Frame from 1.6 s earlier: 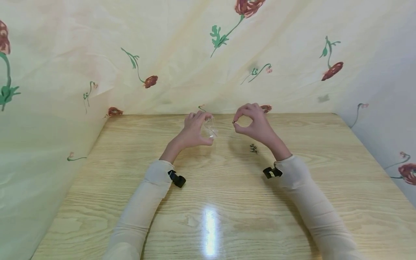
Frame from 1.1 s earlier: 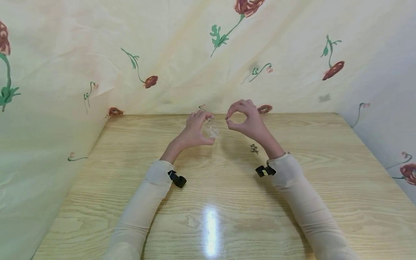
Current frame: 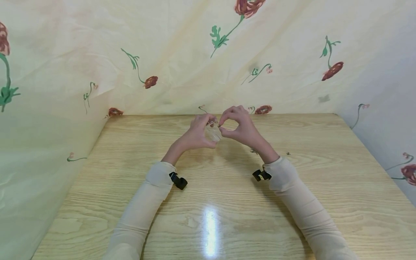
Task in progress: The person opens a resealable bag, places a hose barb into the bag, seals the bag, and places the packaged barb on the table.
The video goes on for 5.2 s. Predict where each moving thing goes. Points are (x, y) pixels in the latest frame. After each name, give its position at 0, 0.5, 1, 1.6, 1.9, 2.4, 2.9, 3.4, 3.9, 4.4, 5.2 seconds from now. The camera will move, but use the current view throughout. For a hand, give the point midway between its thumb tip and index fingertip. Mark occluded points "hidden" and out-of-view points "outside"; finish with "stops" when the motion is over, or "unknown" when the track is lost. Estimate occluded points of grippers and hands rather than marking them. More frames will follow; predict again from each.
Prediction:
small metal hose barb: (219, 126) (218, 127) (218, 128) (216, 129) hidden hidden hidden (189, 150) stops
right hand: (227, 128) (227, 129) (227, 129) (225, 130) (225, 130) (226, 129) (231, 130) (244, 137) (256, 146) (264, 149) (265, 153)

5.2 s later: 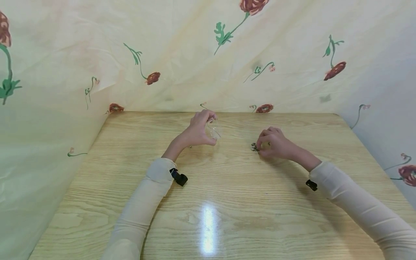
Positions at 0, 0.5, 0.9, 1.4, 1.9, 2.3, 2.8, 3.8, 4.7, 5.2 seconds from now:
small metal hose barb: hidden hidden hidden (258, 149) (254, 145) (249, 142) (239, 137) (230, 127) (222, 123) (220, 123)
right hand: (266, 152) (265, 153) (266, 153) (266, 151) (263, 147) (258, 143) (247, 138) (238, 128) (230, 124) (229, 125)

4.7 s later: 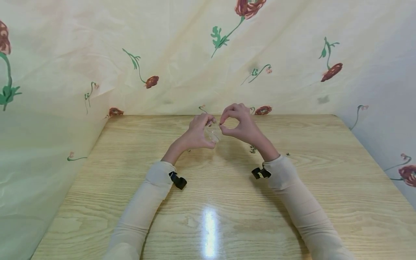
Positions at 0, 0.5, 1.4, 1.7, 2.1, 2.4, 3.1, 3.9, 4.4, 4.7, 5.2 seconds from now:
right hand: (228, 126) (227, 126) (225, 129) (225, 129) (225, 128) (225, 128) (227, 128) (241, 134) (252, 142) (258, 146) (262, 150)

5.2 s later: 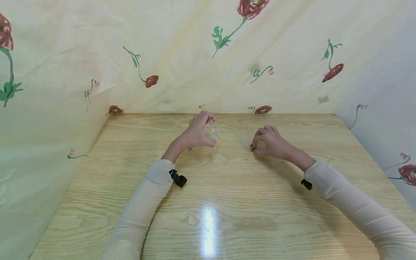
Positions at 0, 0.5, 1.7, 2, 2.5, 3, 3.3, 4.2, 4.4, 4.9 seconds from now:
small metal hose barb: hidden hidden hidden hidden (252, 150) (248, 147) (245, 144) (235, 136) (233, 134) (228, 129)
right hand: (262, 150) (262, 152) (262, 152) (263, 152) (261, 151) (257, 147) (253, 145) (243, 137) (241, 135) (236, 131)

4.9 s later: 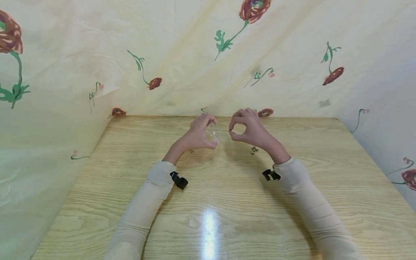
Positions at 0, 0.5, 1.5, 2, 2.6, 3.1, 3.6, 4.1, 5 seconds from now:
small metal hose barb: (229, 131) (225, 129) (220, 130) (219, 131) hidden hidden hidden hidden hidden
right hand: (237, 132) (233, 130) (228, 132) (227, 132) (226, 132) (227, 132) (229, 132) (240, 134) (276, 144)

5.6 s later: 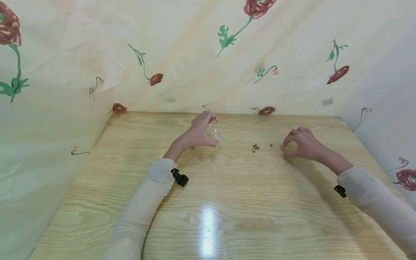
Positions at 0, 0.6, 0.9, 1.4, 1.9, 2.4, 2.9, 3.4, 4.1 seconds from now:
small metal hose barb: (291, 155) (291, 155) (291, 155) (289, 155) (290, 154) (288, 155) (284, 153) (279, 152) (268, 145)
right hand: (291, 151) (296, 155) (296, 156) (296, 157) (297, 156) (296, 155) (292, 155) (288, 153) (276, 146)

